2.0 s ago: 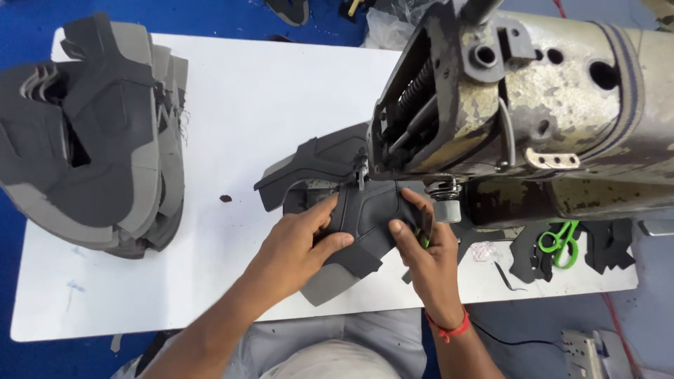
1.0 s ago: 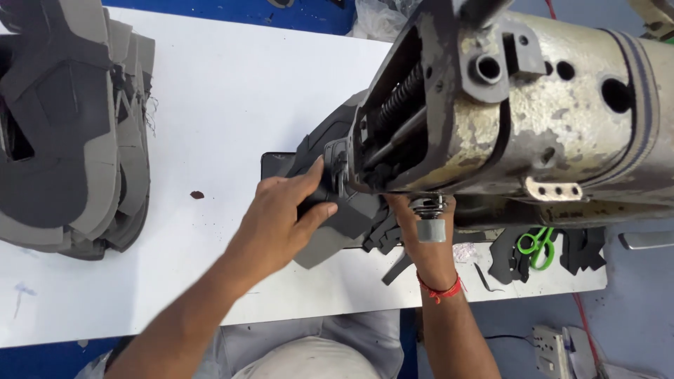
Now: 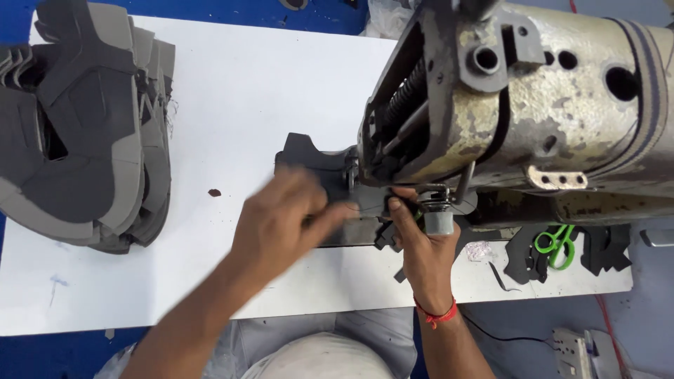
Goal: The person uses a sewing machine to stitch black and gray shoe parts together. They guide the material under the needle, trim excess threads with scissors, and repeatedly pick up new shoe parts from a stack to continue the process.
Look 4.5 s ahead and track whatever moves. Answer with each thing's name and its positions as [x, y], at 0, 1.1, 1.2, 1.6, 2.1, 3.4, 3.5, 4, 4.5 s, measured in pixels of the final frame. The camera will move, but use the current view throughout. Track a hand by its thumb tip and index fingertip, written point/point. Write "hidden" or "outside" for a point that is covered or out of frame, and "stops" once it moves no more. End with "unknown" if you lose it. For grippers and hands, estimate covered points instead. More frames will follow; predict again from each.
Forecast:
black and gray shoe upper: [353, 184] [345, 154] [334, 155] [327, 173] [316, 185] stops
black and gray shoe upper: [68, 132] [68, 132] [68, 132] [68, 132] [68, 132] [68, 132] [68, 132] [68, 132] [97, 127]
black Y-shaped overlay piece: hidden hidden hidden hidden [438, 239] [408, 289] [383, 301] [346, 337] [353, 308]
green-handled thread snips: hidden [426, 245] [418, 257] [460, 230] [446, 238] [388, 349] [360, 363] [395, 328] [416, 320]
left hand: [361, 216]/[328, 193] [335, 161]/[341, 187] [337, 179]/[339, 195] [337, 201]/[341, 216] [328, 283]/[328, 287] [352, 290]/[380, 290] [361, 288]/[386, 286] [333, 340]/[346, 330] [24, 177]/outside
right hand: [395, 202]/[395, 190] [403, 224]/[407, 202] [392, 248]/[391, 239] [450, 229]/[456, 217] [437, 236]/[438, 221] [389, 322]/[385, 316] [363, 343]/[354, 334] [376, 334]/[382, 296] [392, 313]/[383, 302]

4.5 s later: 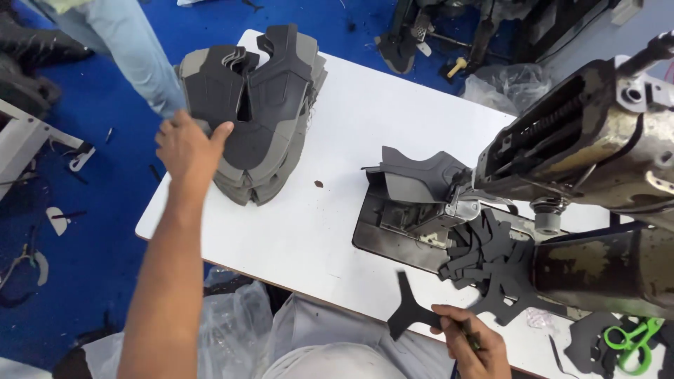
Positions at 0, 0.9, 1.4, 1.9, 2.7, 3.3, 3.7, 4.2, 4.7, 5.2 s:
black and gray shoe upper: [247, 107] [237, 112] [244, 176] [372, 293] [428, 297] [417, 283] [417, 276] [413, 279] [403, 285] [398, 288]
black Y-shaped overlay piece: [409, 311] [391, 303] [357, 309] [425, 303] hidden hidden [449, 261] [443, 248] [434, 248] [425, 247]
green-handled thread snips: [470, 337] [433, 336] [401, 330] [474, 337] [528, 357] [526, 359] [492, 329] [530, 319] [503, 313] [486, 315]
left hand: [222, 116]/[182, 104] [227, 120]/[166, 93] [203, 175]/[209, 175] [336, 336]/[343, 322] [401, 271]/[401, 249] [438, 285]/[434, 251] [447, 297]/[435, 260] [434, 267]/[432, 252] [425, 263]/[422, 261] [433, 270]/[425, 255]
right hand: [447, 324]/[438, 313] [414, 333]/[403, 320] [378, 329]/[369, 319] [460, 324]/[448, 319] [497, 334]/[494, 331] [498, 330]/[504, 313] [461, 301]/[469, 281] [515, 295]/[505, 277] [461, 301]/[465, 280] [451, 298]/[454, 282]

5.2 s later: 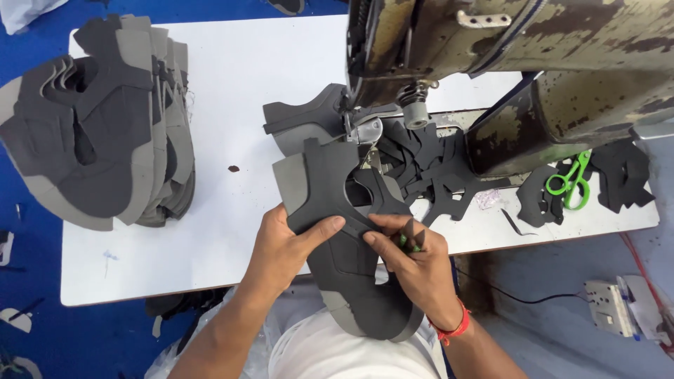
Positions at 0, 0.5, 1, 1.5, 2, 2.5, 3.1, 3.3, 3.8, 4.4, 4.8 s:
black and gray shoe upper: [350, 242] [346, 241] [346, 241] [343, 241] [344, 238] [366, 237] [369, 234] [369, 234] [372, 233] [361, 244] [358, 245]
black Y-shaped overlay piece: [329, 200] [305, 201] [310, 201] [313, 201] [301, 209] [304, 205] [314, 206] [315, 207] [321, 209] [337, 219] [338, 216]
green-handled thread snips: [411, 239] [483, 232] [441, 237] [410, 232] [446, 203] [464, 224] [464, 226] [462, 226] [461, 224] [407, 235] [406, 235]
left hand: [339, 221]/[333, 208] [318, 218]/[314, 208] [326, 222]/[322, 210] [329, 222]/[323, 211] [326, 230]/[321, 223] [325, 223]/[319, 216] [332, 225]/[327, 219] [332, 225]/[328, 220] [337, 225]/[331, 216] [350, 238]/[344, 228] [343, 231]/[340, 225]
right hand: [372, 238]/[373, 221] [477, 214]/[453, 210] [411, 227]/[400, 220] [378, 230]/[366, 223] [424, 198]/[437, 187] [427, 230]/[443, 216] [426, 231]/[438, 220] [426, 230]/[432, 216] [427, 223]/[430, 214] [375, 242]/[369, 232] [373, 242]/[374, 240]

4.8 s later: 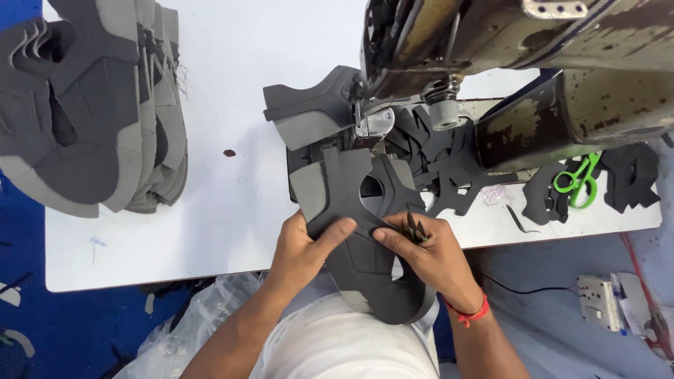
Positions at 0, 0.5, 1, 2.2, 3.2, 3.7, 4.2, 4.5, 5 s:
black and gray shoe upper: [363, 237] [358, 235] [361, 238] [366, 217] [367, 199] [369, 191] [365, 184] [331, 161] [323, 167]
black Y-shaped overlay piece: [343, 205] [343, 206] [349, 217] [359, 197] [366, 172] [365, 155] [359, 136] [355, 119] [349, 119]
green-handled thread snips: [415, 230] [416, 237] [420, 253] [429, 237] [429, 211] [432, 188] [425, 161] [404, 156] [401, 150]
left hand: [349, 222]/[345, 214] [321, 201]/[295, 148] [337, 213]/[335, 196] [351, 157]/[347, 161] [354, 146]/[343, 136] [350, 141]/[333, 111] [338, 126]/[332, 98] [338, 102]/[345, 102] [348, 129]/[329, 113]
right hand: [379, 235]/[380, 232] [380, 238]/[382, 230] [381, 245]/[386, 236] [391, 229]/[398, 221] [391, 206]/[393, 207] [391, 187]/[393, 188] [385, 161]/[388, 166] [368, 154]/[371, 166] [363, 146]/[363, 166]

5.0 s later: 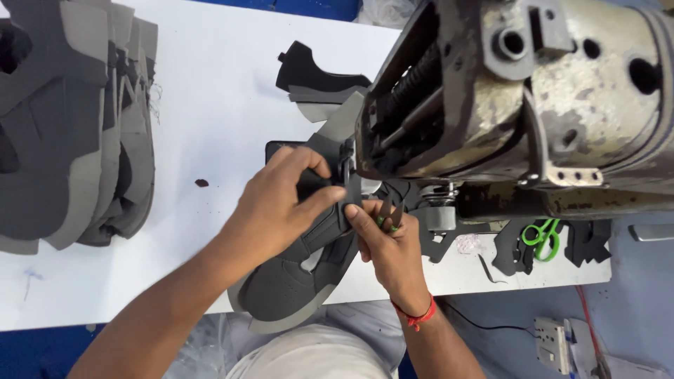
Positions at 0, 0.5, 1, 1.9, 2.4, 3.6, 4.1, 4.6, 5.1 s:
black and gray shoe upper: [321, 86] [321, 86] [321, 86] [321, 86] [321, 86] [321, 86] [275, 171] [133, 106] [67, 101]
black and gray shoe upper: [307, 232] [300, 233] [300, 230] [334, 223] [349, 205] [345, 221] stops
black Y-shaped overlay piece: [339, 181] [334, 184] [336, 184] [330, 146] [292, 148] [290, 214] stops
green-handled thread snips: [390, 216] [396, 211] [389, 220] [414, 258] [451, 268] [503, 253] [485, 299] [405, 306] [264, 256]
left hand: [338, 194]/[319, 174] [339, 198]/[316, 169] [339, 202]/[319, 167] [334, 175]/[312, 146] [328, 181]/[301, 162] [306, 275]/[307, 246] [265, 155]/[251, 169] [174, 165]/[104, 153] [192, 210]/[126, 198]
right hand: [352, 208]/[349, 227] [366, 204]/[352, 222] [355, 214]/[345, 225] [390, 245]/[398, 222] [408, 252]/[442, 211] [463, 225]/[490, 209] [539, 315]/[458, 258] [388, 303]/[401, 276] [219, 258]/[266, 238]

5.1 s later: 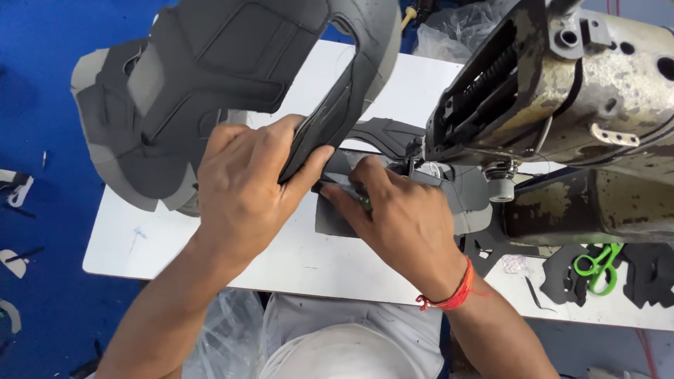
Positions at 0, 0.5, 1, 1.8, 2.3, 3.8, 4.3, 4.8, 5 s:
black and gray shoe upper: [263, 68] [294, 55] [326, 52] [339, 74] stops
black and gray shoe upper: [416, 181] [416, 181] [416, 181] [408, 198] [414, 191] [421, 176] [416, 181] [420, 182] [414, 172]
black Y-shaped overlay piece: [365, 188] [365, 188] [365, 188] [400, 216] [404, 213] hidden [387, 169] [391, 170] [393, 155]
green-handled thread snips: [360, 196] [349, 255] [340, 307] [469, 217] [474, 205] [469, 215] [468, 218] stops
left hand: [324, 148]/[300, 123] [347, 166]/[343, 139] [331, 76]/[300, 2] [396, 232]/[385, 195] [401, 214]/[392, 179] [409, 181]/[396, 178] [395, 182]/[397, 196] [397, 188]/[391, 201] [398, 178]/[391, 195]
right hand: [328, 193]/[363, 184] [324, 191]/[352, 173] [308, 328]/[333, 284] [436, 213]/[442, 193] [446, 193]/[450, 180] [446, 197]/[446, 184] [444, 197]/[444, 183] [438, 207]/[441, 190] [437, 201]/[444, 184]

